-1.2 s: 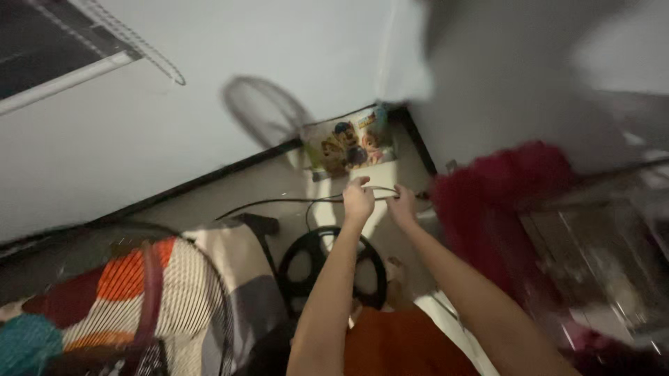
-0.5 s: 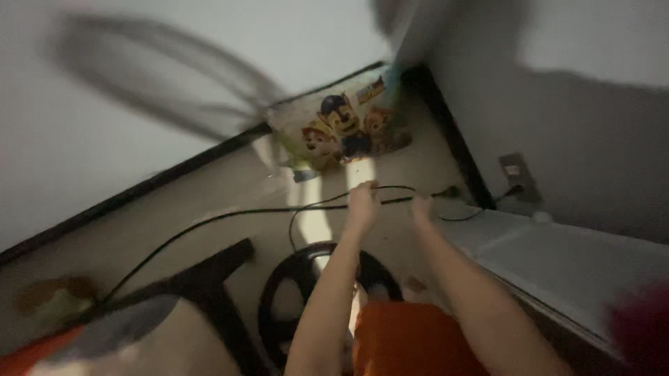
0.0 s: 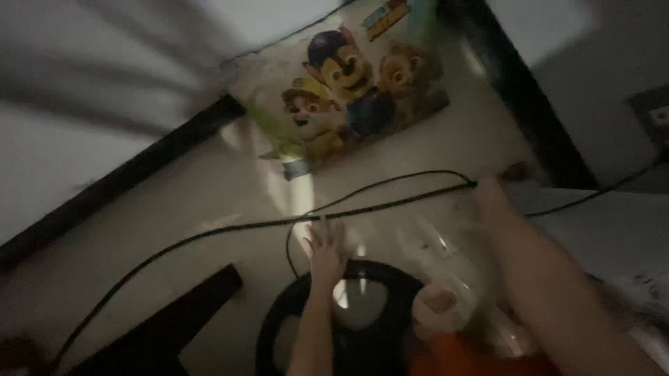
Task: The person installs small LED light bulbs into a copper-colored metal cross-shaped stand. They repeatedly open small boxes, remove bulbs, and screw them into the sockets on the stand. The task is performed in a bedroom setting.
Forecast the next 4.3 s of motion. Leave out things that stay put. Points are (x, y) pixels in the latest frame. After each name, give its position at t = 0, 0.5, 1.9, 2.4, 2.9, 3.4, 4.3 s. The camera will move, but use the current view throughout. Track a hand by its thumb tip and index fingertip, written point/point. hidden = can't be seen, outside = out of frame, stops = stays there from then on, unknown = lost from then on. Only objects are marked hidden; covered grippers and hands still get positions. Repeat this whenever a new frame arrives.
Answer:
black power plug with thick cord: (512, 173) (572, 108) (640, 124) (623, 111) (649, 132) (649, 132) hidden
left hand: (350, 255)/(339, 221) (364, 218)/(359, 201) (501, 186)/(509, 178) (363, 192)/(362, 171) (312, 162)/(290, 138) (148, 201)/(110, 170) (20, 259)/outside
right hand: (484, 165)/(484, 174) (517, 122)/(508, 131) (564, 129)/(554, 133) (562, 115)/(569, 128) (560, 116)/(574, 121) (301, 21)/outside outside

